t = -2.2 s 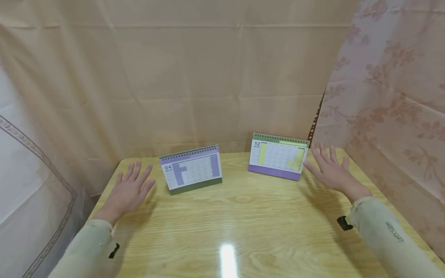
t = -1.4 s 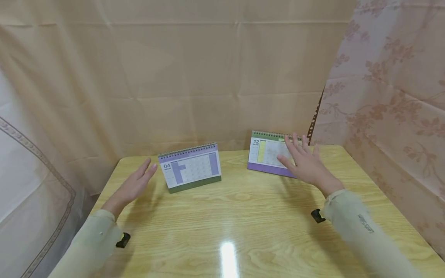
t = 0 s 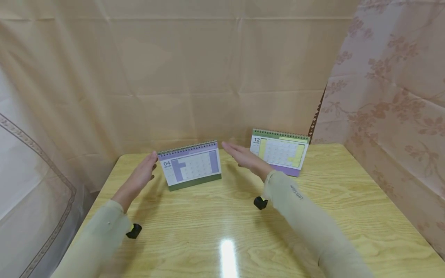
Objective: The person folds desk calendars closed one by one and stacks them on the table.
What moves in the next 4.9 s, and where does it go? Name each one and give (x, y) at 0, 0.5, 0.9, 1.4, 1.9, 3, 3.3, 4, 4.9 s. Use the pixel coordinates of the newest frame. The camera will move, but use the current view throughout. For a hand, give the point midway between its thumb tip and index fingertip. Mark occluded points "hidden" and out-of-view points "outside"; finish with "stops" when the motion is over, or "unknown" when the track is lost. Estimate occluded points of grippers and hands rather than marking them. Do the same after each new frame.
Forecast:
left hand: (157, 152) (161, 151) (166, 152) (167, 154) (167, 153) (167, 154) (167, 154) (167, 152) (167, 150)
right hand: (224, 143) (215, 141) (212, 140) stops

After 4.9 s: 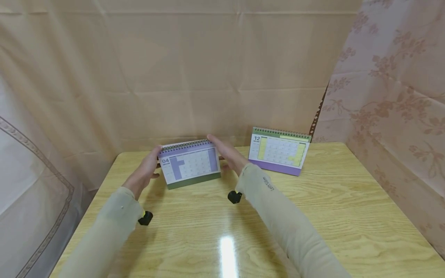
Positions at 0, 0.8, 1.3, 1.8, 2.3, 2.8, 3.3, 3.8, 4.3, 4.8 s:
left hand: (165, 149) (161, 140) (161, 141) (163, 145) stops

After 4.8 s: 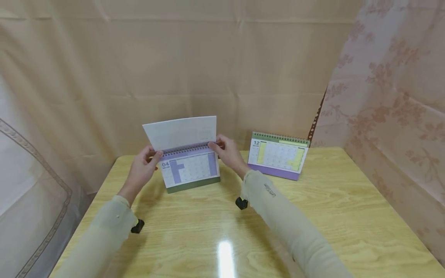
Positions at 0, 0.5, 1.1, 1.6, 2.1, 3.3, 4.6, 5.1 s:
left hand: (163, 152) (162, 152) (163, 151) (162, 152) (156, 149) (155, 152) (155, 164) (157, 169)
right hand: (211, 145) (211, 146) (211, 146) (208, 143) (212, 143) (217, 141) (221, 149) (221, 153)

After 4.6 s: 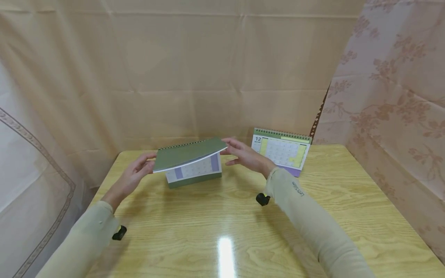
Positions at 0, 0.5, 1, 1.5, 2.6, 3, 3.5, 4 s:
left hand: (157, 160) (159, 164) (160, 166) stops
right hand: (223, 145) (222, 149) (222, 154) (222, 157) (220, 159) (220, 157) (220, 157) (218, 153)

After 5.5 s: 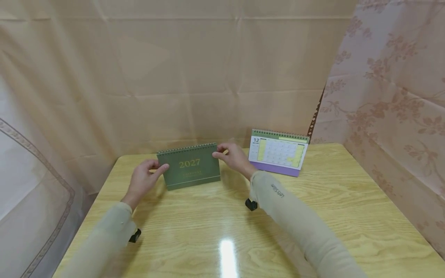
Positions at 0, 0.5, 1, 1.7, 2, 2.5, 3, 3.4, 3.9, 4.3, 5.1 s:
green 2027 desk calendar: (190, 166) (190, 166) (191, 166) (190, 166) (190, 166) (190, 166) (190, 166) (189, 164) (188, 161) (191, 161) (200, 162)
left hand: (165, 168) (166, 168) (166, 168) (169, 180) (170, 184) (169, 185) (170, 184) (168, 183) (166, 183) (166, 180) (172, 183)
right hand: (215, 155) (215, 155) (215, 155) (216, 163) (217, 167) (217, 168) (218, 169) (217, 167) (217, 165) (220, 165) (231, 168)

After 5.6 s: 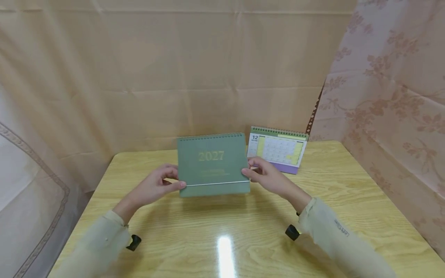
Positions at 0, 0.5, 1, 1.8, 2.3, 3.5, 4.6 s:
green 2027 desk calendar: (213, 164) (223, 168) (224, 171) (226, 171) (227, 172) (225, 180) (223, 182)
left hand: (180, 185) (193, 185) (194, 186) (197, 180) (197, 178) stops
right hand: (247, 172) (257, 176) (257, 178) (259, 180) (259, 179) (254, 172) (255, 169)

